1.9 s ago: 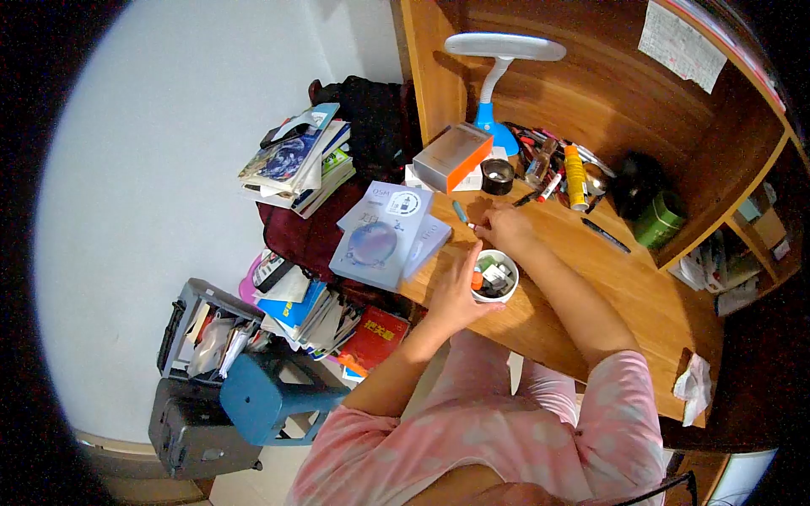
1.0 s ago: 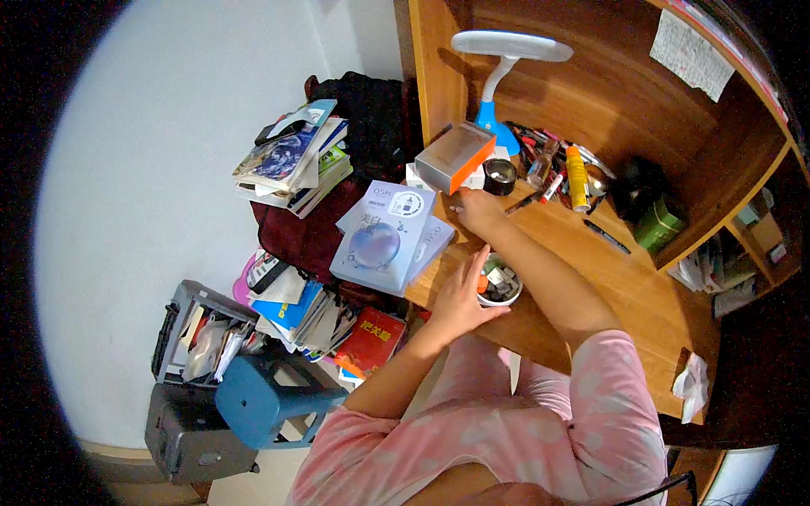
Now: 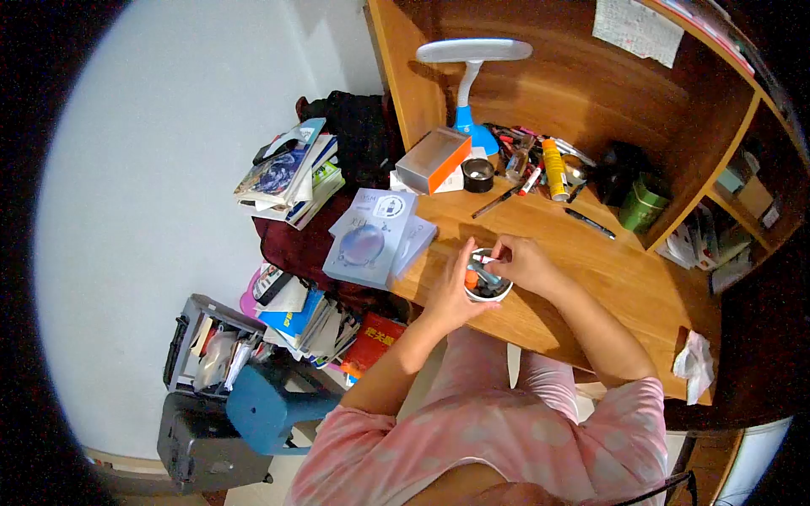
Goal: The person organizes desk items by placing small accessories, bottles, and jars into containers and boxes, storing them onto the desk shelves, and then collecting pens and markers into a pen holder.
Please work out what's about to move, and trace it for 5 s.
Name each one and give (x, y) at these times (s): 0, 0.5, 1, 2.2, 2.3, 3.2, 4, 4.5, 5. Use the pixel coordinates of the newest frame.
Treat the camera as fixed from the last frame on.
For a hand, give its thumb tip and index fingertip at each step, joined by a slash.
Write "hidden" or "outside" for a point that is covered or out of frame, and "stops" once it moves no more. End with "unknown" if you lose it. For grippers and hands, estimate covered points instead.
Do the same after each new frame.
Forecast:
white round cup of small accessories: (487, 276) (556, 285) (664, 303) (768, 233) (767, 230) stops
small teal tube: (483, 272) (555, 282) (555, 282) hidden hidden hidden hidden hidden hidden
small pink and white tube: (486, 259) (565, 278) (565, 278) hidden hidden hidden hidden hidden hidden
left hand: (496, 303)/(469, 238) (563, 317)/(545, 242) (669, 339)/(668, 255) (760, 277)/(764, 231) (759, 276)/(765, 231) (754, 235)/(745, 194) (712, 259)/(717, 229) (557, 235)/(550, 207) (530, 163)/(508, 148)
right hand: (489, 269)/(497, 260) (587, 283)/(590, 277) (649, 337)/(692, 294) (760, 233)/(779, 248) (759, 232)/(779, 246) (763, 244)/(771, 239) (718, 262)/(724, 248) (595, 249)/(595, 241) (547, 177)/(572, 176)

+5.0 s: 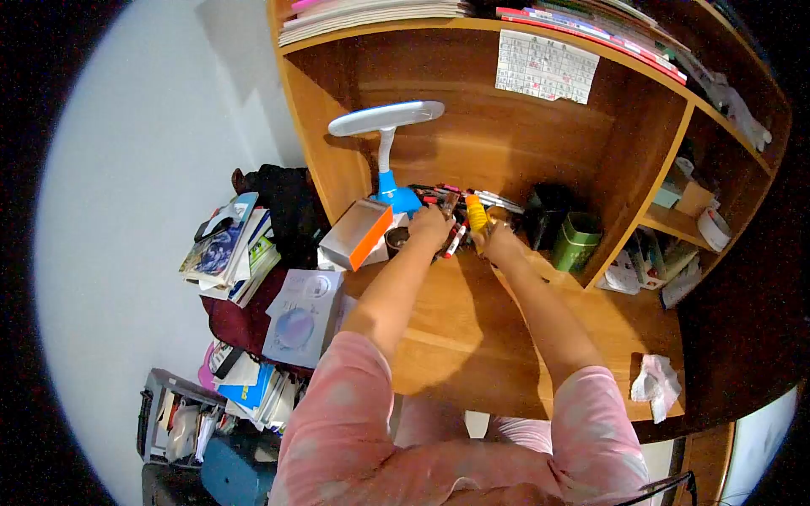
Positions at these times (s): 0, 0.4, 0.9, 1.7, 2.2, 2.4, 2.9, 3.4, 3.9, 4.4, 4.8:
clear bottle with silver cap: (448, 206) (450, 205) (522, 219) (674, 182) (673, 184) (674, 183) (667, 180) stops
yellow spray bottle with orange cap: (477, 215) (477, 213) (575, 223) (702, 204) (688, 185) stops
round gold jar: (497, 216) (497, 216) (497, 216) (497, 216) (497, 216) (497, 216) (497, 216) (497, 216) (503, 222) (501, 223) (535, 230)
left hand: (453, 223)/(431, 210) (454, 227)/(438, 223) (532, 237)/(511, 231) (677, 211)/(663, 196) (668, 217)/(662, 180) (665, 231)/(674, 195) (658, 239)/(664, 203) (543, 284)/(546, 249) (496, 241)/(497, 204) (496, 232)/(498, 203) (527, 257)/(530, 202)
right hand: (470, 236)/(498, 228) (466, 232)/(489, 232) (561, 250)/(575, 243) (688, 215)/(704, 206) (676, 209)/(694, 195) (675, 207)/(686, 196) (670, 215)/(681, 202) (594, 274)/(598, 257) (505, 248)/(512, 224) (502, 238)/(508, 218) (530, 242)/(546, 211)

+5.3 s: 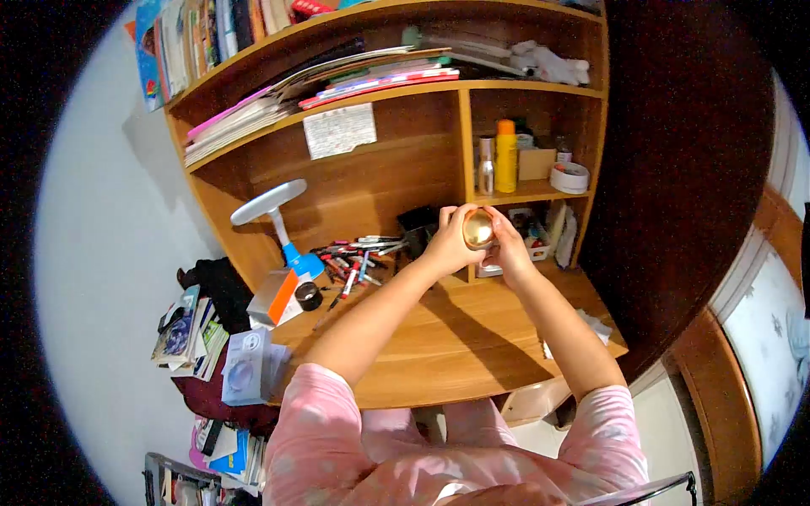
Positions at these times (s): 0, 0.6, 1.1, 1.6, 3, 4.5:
round gold jar: (478, 229) (542, 199) (541, 186) (538, 179) (530, 181) (530, 181)
green pen holder: (444, 242) (444, 242) (444, 242) (444, 242) (437, 249) (326, 344)
left hand: (484, 252)/(472, 204) (536, 220)/(520, 184) (529, 218)/(526, 184) (528, 214)/(530, 189) (367, 324)/(358, 307) (341, 367)/(311, 350)
right hand: (493, 216)/(486, 209) (539, 202)/(557, 197) (538, 192)/(558, 183) (538, 214)/(542, 192) (442, 253)/(441, 237) (405, 296)/(402, 284)

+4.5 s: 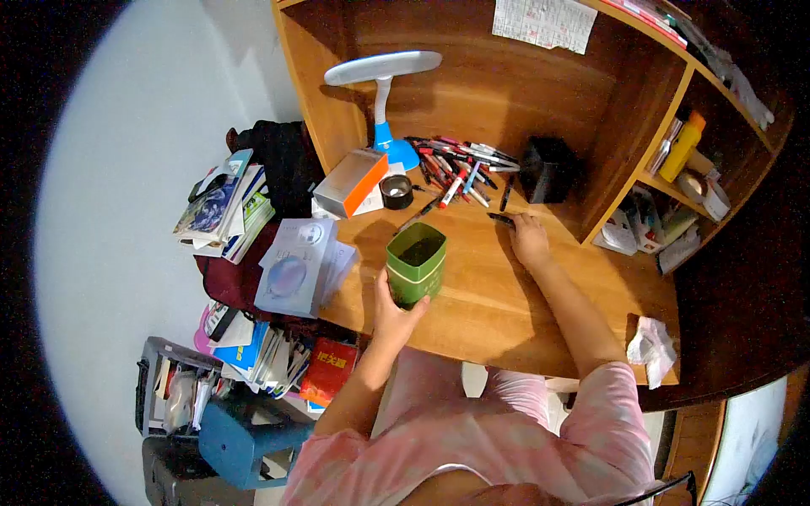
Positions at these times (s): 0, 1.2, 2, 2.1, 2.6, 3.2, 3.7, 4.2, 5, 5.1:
green pen holder: (415, 264) (421, 266) (450, 267) (450, 267) (453, 270) (452, 266) (429, 265) (432, 274) stops
black pens: (504, 220) (515, 198) (484, 201) (483, 204) (474, 207) (445, 256) (445, 256) hidden hidden hidden
left hand: (426, 298)/(391, 266) (428, 298)/(392, 266) (456, 299)/(424, 261) (456, 299)/(424, 261) (457, 301)/(428, 264) (459, 304)/(425, 264) (428, 301)/(396, 263) (428, 309)/(394, 266) stops
right hand: (512, 232)/(514, 217) (508, 204)/(515, 202) (479, 195)/(469, 197) (472, 201)/(465, 199) (462, 195)/(451, 198) (464, 235)/(453, 226) (485, 218)/(481, 215) (440, 210)/(432, 197) (426, 216)/(436, 195) (429, 218)/(433, 199)

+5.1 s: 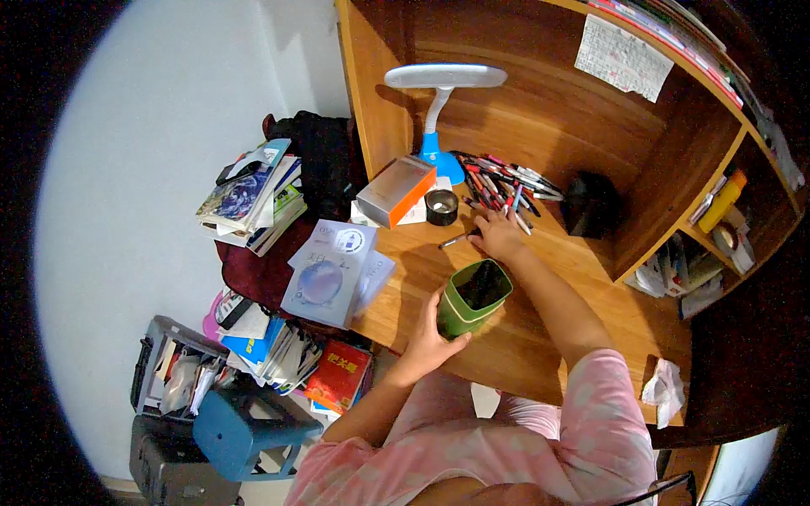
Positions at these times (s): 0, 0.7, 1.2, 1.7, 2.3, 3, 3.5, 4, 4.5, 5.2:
red-capped white marker bunched with dark pens: (508, 206) (508, 206) (505, 208) (511, 213) (533, 235) (499, 267) (480, 284) (490, 287) stops
right hand: (471, 239)/(477, 220) (477, 260)/(476, 250) (490, 229)/(491, 224) (510, 227)/(514, 217) (531, 208)/(523, 212) (498, 249)/(492, 243) (480, 276)/(477, 255) (492, 275)/(477, 259) (528, 227)/(531, 227) (513, 203)/(519, 189)

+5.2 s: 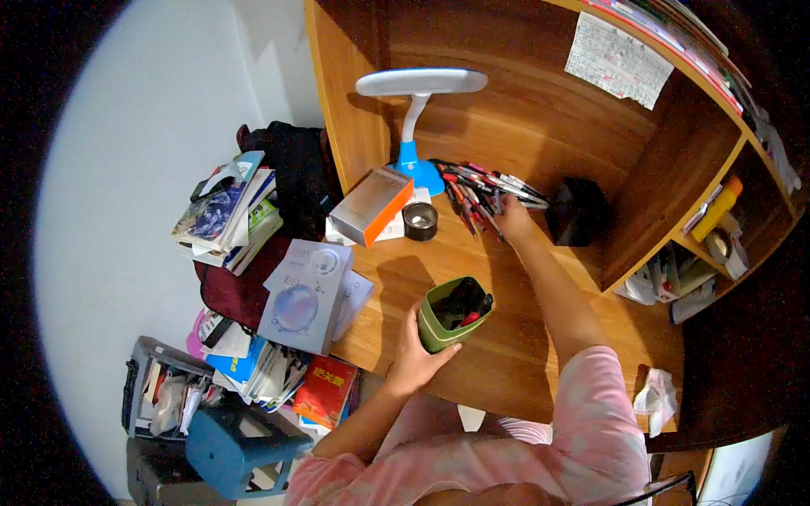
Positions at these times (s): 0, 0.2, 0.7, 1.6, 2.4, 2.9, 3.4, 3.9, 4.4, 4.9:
green pen holder: (453, 315) (454, 315) (454, 314) (453, 312) (464, 321) (470, 322) (469, 308) (452, 298) (461, 304) (466, 308)
lavender-white pen bunched with a red pen: (497, 202) (491, 210) (496, 215) (552, 270) (520, 317) (507, 311) (486, 307) (465, 302) stops
left hand: (457, 345)/(421, 301) (457, 345)/(421, 303) (456, 346)/(420, 301) (457, 344)/(421, 301) (467, 351)/(436, 304) (469, 349)/(444, 302) (466, 335)/(439, 293) (457, 328)/(422, 288) (459, 333)/(427, 290) (463, 337)/(434, 297)
right hand: (496, 213)/(502, 198) (493, 222)/(495, 200) (490, 234)/(497, 215) (554, 232)/(550, 243) (514, 285)/(507, 297) (486, 308)/(498, 274) (498, 304)/(527, 251) (493, 233)/(509, 206) (449, 192)/(467, 173) (462, 209)/(467, 194)

